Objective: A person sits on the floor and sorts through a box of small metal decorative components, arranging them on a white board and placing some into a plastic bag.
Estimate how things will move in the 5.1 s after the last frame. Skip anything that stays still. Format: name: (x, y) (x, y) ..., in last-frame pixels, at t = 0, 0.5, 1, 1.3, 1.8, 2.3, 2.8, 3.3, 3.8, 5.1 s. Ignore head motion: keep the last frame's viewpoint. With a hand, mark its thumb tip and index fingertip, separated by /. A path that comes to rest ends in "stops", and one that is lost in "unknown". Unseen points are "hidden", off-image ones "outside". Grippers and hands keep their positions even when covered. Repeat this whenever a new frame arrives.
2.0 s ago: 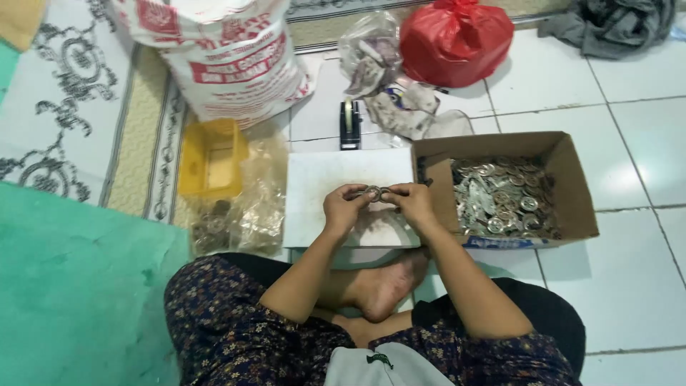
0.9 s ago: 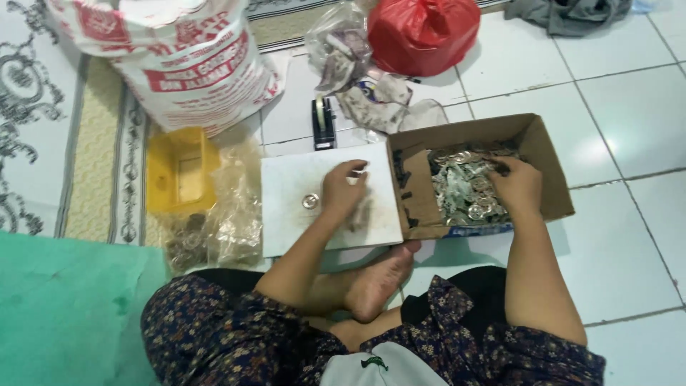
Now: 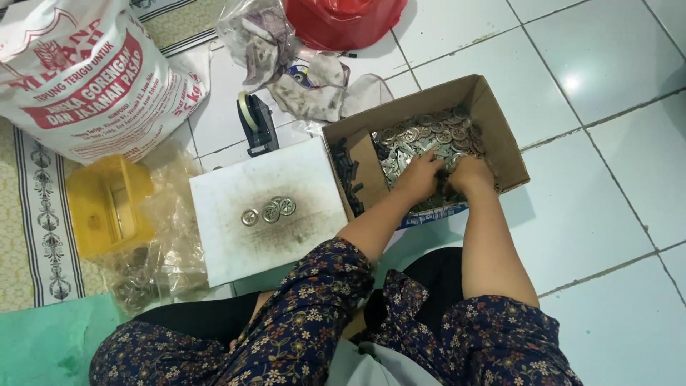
round silver metal ornaments: hidden hidden hidden hidden (426, 177) (440, 159) (411, 152) (342, 171) (269, 204) hidden
round silver metal ornaments: hidden hidden hidden (455, 164) (459, 158) (452, 157) (455, 144) (367, 170) (289, 199) hidden
left hand: (432, 177)/(442, 167) (420, 162)/(417, 158) (429, 162)/(421, 157) (428, 162)/(418, 157) (428, 164)/(412, 159) (442, 158)/(439, 155) (424, 154)/(410, 150) (358, 168)/(345, 163) (276, 209)/(273, 194) (425, 185)/(432, 180)
right hand: (457, 178)/(455, 173) (451, 172)/(455, 164) (457, 167)/(458, 159) (461, 163)/(459, 155) (461, 150)/(458, 142) (452, 150)/(455, 152) (450, 146)/(460, 129) (371, 177)/(377, 164) (292, 201)/(298, 194) (475, 174)/(475, 179)

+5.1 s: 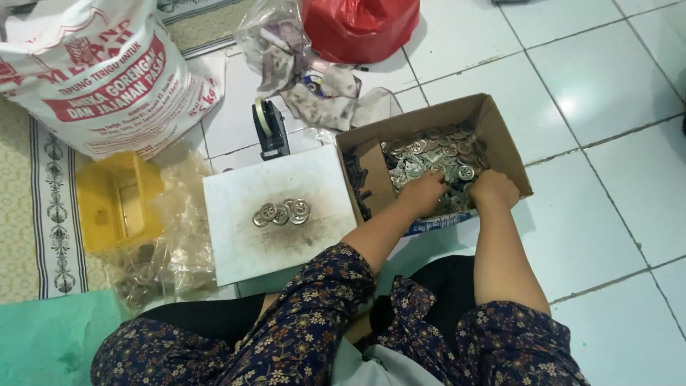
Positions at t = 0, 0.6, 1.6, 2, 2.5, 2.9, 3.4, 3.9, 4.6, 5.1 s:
bunch of round silver metal ornaments: hidden hidden (453, 166) (445, 168) (362, 181) (295, 207) (287, 212) hidden hidden hidden
left hand: (435, 195)/(442, 190) (432, 177)/(435, 165) (433, 168)/(432, 162) (436, 174)/(431, 159) (370, 188)/(355, 170) (282, 211)/(281, 201) (258, 216)/(258, 204) (365, 192)/(370, 182) (461, 176)/(471, 153) (459, 169)/(463, 159)
right hand: (483, 187)/(483, 192) (469, 182)/(477, 178) (454, 172)/(462, 167) (448, 174)/(452, 161) (381, 185)/(385, 177) (308, 206)/(308, 199) (303, 203)/(295, 189) (391, 175)/(391, 163) (476, 174)/(483, 161) (479, 181)/(484, 162)

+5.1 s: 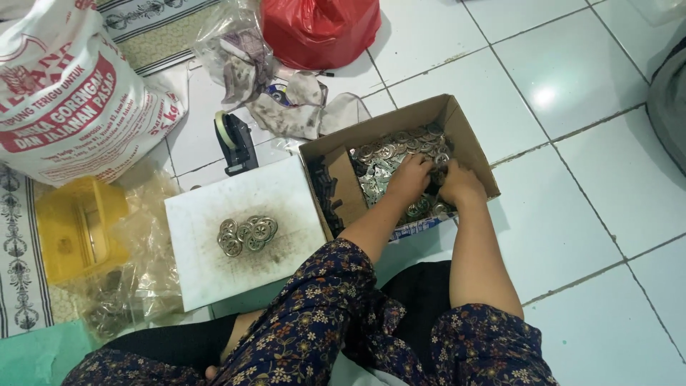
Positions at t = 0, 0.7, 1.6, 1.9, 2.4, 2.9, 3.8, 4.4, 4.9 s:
bunch of round silver metal ornaments: hidden (424, 183) (415, 183) (412, 182) (368, 191) (262, 233) hidden hidden hidden
left hand: (426, 176)/(429, 166) (413, 175)/(412, 175) (406, 181)/(403, 178) (408, 184)/(402, 180) (359, 192)/(356, 186) (244, 240)/(239, 229) (258, 220)/(257, 209) (403, 198)/(408, 187) (405, 194)/(404, 190)
right hand: (447, 188)/(452, 167) (428, 181)/(433, 172) (417, 188)/(423, 174) (415, 187)/(421, 174) (375, 197)/(377, 183) (266, 235)/(267, 218) (330, 201)/(323, 186) (462, 178)/(460, 169) (430, 186)/(437, 175)

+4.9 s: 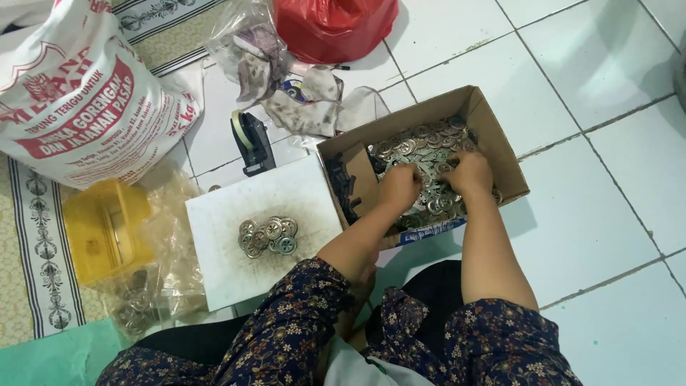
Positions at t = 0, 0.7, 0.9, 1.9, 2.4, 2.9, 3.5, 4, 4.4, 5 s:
bunch of round silver metal ornaments: hidden hidden hidden (329, 192) (263, 224) hidden hidden hidden hidden hidden
bunch of round silver metal ornaments: hidden hidden hidden hidden hidden hidden hidden hidden (465, 167) (449, 176)
left hand: (418, 186)/(417, 181) (426, 182)/(429, 174) (427, 185)/(428, 177) (326, 201)/(312, 185) (259, 235)/(246, 221) (255, 225)/(249, 213) (418, 196)/(422, 184) (427, 201)/(432, 194) (430, 187)/(429, 174) (441, 164)/(440, 168)
right hand: (443, 176)/(451, 165) (452, 188)/(455, 190) (455, 191)/(455, 193) (334, 196)/(338, 184) (271, 229)/(274, 213) (327, 204)/(325, 186) (486, 166)/(491, 160) (461, 182)/(473, 163) (478, 168)/(478, 160) (459, 175)/(464, 160)

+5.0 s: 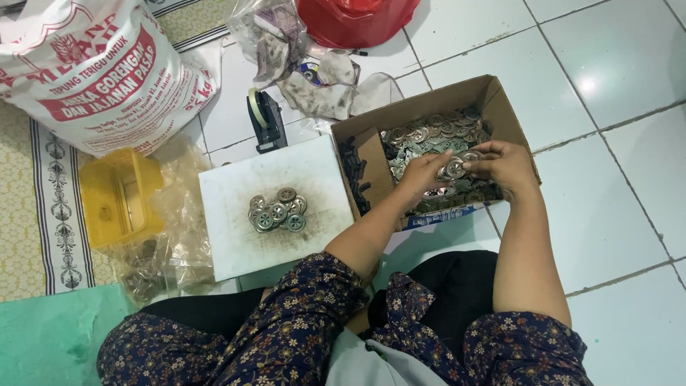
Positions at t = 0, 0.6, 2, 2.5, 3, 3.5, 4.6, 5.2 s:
bunch of round silver metal ornaments: (457, 166) (455, 163) (270, 206) hidden hidden hidden hidden hidden
bunch of round silver metal ornaments: hidden hidden hidden hidden hidden hidden (444, 149) (369, 178)
left hand: (450, 153)/(448, 158) (445, 164)/(439, 160) (265, 209)/(258, 204) (240, 218)/(238, 205) (248, 203)/(242, 190) (437, 172)/(444, 157) (438, 152)/(426, 146) (368, 183)/(357, 174)
right hand: (467, 166)/(474, 152) (462, 163)/(471, 153) (277, 213)/(280, 198) (304, 191)/(305, 173) (441, 154)/(446, 136) (483, 162)/(491, 150) (457, 150)/(463, 140) (381, 181)/(382, 168)

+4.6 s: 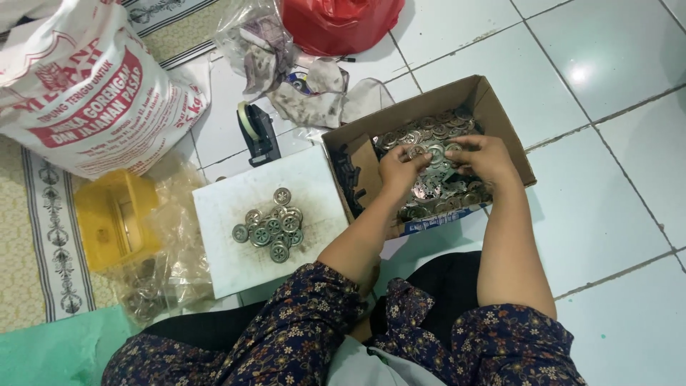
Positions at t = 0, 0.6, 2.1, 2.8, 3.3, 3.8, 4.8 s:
bunch of round silver metal ornaments: (435, 153) (361, 187) hidden hidden hidden hidden hidden
left hand: (429, 157)/(417, 151) (359, 192)/(348, 183) (221, 246)/(211, 228) (398, 189)/(404, 180) (438, 204)/(449, 195) (449, 201)/(454, 178) (434, 177)/(426, 169)
right hand: (447, 154)/(453, 144) (373, 189)/(373, 176) (288, 215)/(276, 199) (446, 172)/(449, 161) (478, 192)/(476, 195) (473, 188)/(477, 189) (442, 178)/(446, 166)

